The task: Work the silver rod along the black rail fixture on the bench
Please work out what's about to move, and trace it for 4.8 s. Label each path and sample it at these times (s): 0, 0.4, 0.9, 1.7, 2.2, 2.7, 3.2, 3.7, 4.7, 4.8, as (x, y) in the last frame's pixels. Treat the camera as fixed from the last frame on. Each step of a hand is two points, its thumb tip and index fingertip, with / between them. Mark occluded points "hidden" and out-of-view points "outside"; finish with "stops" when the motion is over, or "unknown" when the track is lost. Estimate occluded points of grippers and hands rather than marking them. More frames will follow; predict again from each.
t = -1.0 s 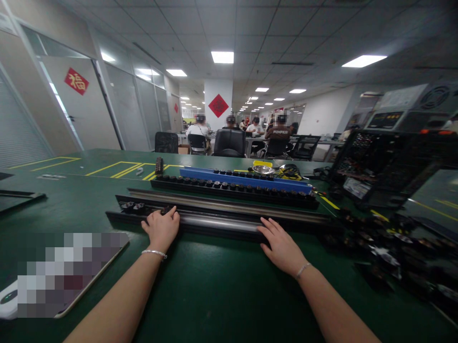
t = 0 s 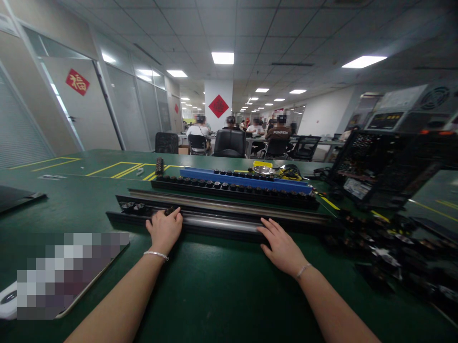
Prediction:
small black socket module: (170, 211) (170, 211) (170, 211) (172, 212) (174, 211) (178, 212) (180, 212) (184, 213) stops
left hand: (178, 214)/(178, 210) (177, 214)/(179, 210) (177, 215)/(180, 211) (179, 215)/(181, 211) (181, 216)/(184, 212) (186, 217)/(188, 212) (187, 217)/(189, 212) (191, 218)/(193, 213) stops

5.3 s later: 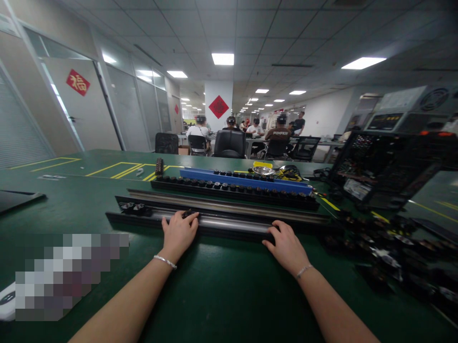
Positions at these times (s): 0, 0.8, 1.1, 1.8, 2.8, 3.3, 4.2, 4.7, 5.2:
small black socket module: (188, 213) (191, 213) (194, 215) (200, 215) (210, 217) (212, 217) (215, 219) (217, 219) (221, 220)
left hand: (195, 219)/(197, 214) (197, 220)/(200, 215) (200, 221)/(203, 216) (204, 223)/(208, 218) (210, 228)/(216, 222) (210, 232)/(218, 222) (206, 225)/(207, 221) (209, 231)/(212, 223) (211, 233)/(215, 226)

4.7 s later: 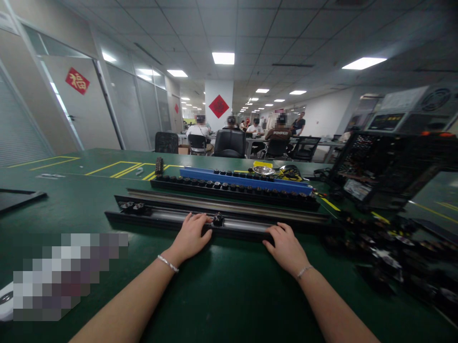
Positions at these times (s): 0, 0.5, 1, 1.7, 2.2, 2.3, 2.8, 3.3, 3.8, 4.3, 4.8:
small black socket module: (218, 219) (221, 220) (224, 220) (228, 221) (232, 221) (232, 221) (233, 221) stops
left hand: (210, 231)/(213, 223) (211, 233)/(216, 226) (214, 238)/(219, 226) (217, 242)/(224, 226) (223, 244)/(229, 227) (224, 243)/(229, 227) (224, 243)/(229, 227) (226, 247)/(232, 226) stops
right hand: (265, 241)/(265, 233) (265, 241)/(264, 233) (266, 241)/(264, 233) (251, 246)/(243, 226) (249, 248)/(240, 228) (250, 248)/(240, 228) (248, 245)/(240, 229) (248, 244)/(240, 229) (248, 243)/(240, 229) (248, 242)/(240, 229) (250, 240)/(241, 228)

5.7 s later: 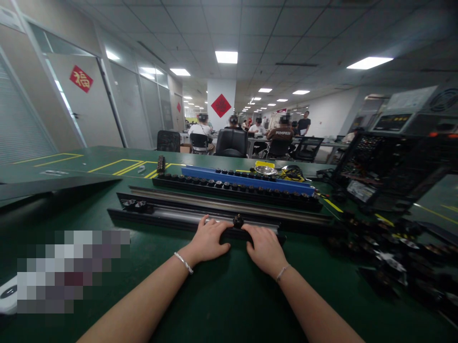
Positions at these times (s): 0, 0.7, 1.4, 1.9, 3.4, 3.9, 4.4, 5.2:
small black socket module: (238, 221) (239, 222) (246, 221) (250, 222) (264, 223) (271, 224) (275, 226) (284, 227)
right hand: (249, 242)/(242, 228) (249, 240)/(245, 222) (252, 242)/(240, 225) (253, 242)/(242, 226) (262, 243)/(255, 228) (264, 242)/(262, 229) (266, 242)/(266, 230) (269, 243)/(274, 232)

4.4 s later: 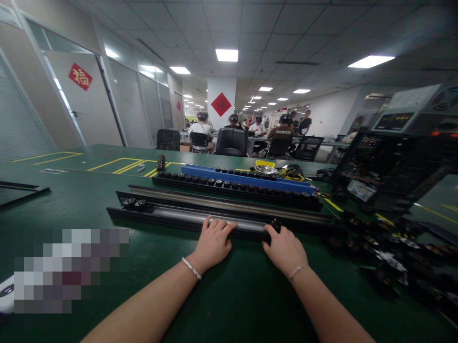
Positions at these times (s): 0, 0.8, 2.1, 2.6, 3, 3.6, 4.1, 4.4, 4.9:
small black socket module: (141, 204) (141, 204) (141, 204) (142, 204) (143, 204) (145, 205) (146, 205) (147, 204) (156, 206)
left hand: (229, 240)/(237, 225) (228, 240)/(237, 225) (204, 217)/(205, 207) (163, 206)/(152, 198) (163, 209)/(154, 200) (156, 207)/(150, 203) (157, 207)/(157, 205) (158, 208)/(157, 204) (163, 206)/(157, 198)
right hand: (266, 242)/(266, 229) (270, 242)/(274, 232) (299, 237)/(306, 239) (285, 235)/(273, 222) (267, 242)/(260, 232) stops

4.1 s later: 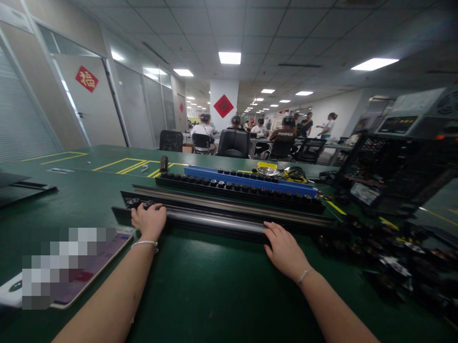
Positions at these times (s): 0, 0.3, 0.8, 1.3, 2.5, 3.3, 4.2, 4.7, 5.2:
small black socket module: (150, 205) (151, 205) (160, 206) (163, 206) (167, 207) (171, 208) (175, 209) (177, 209) (180, 210)
left hand: (161, 207)/(160, 205) (162, 208)/(160, 204) (166, 207)/(160, 198) (167, 206)/(156, 198) (172, 208)/(165, 200) (176, 209)/(169, 202) (180, 210)/(172, 202) (182, 210)/(174, 201) (185, 210)/(177, 202)

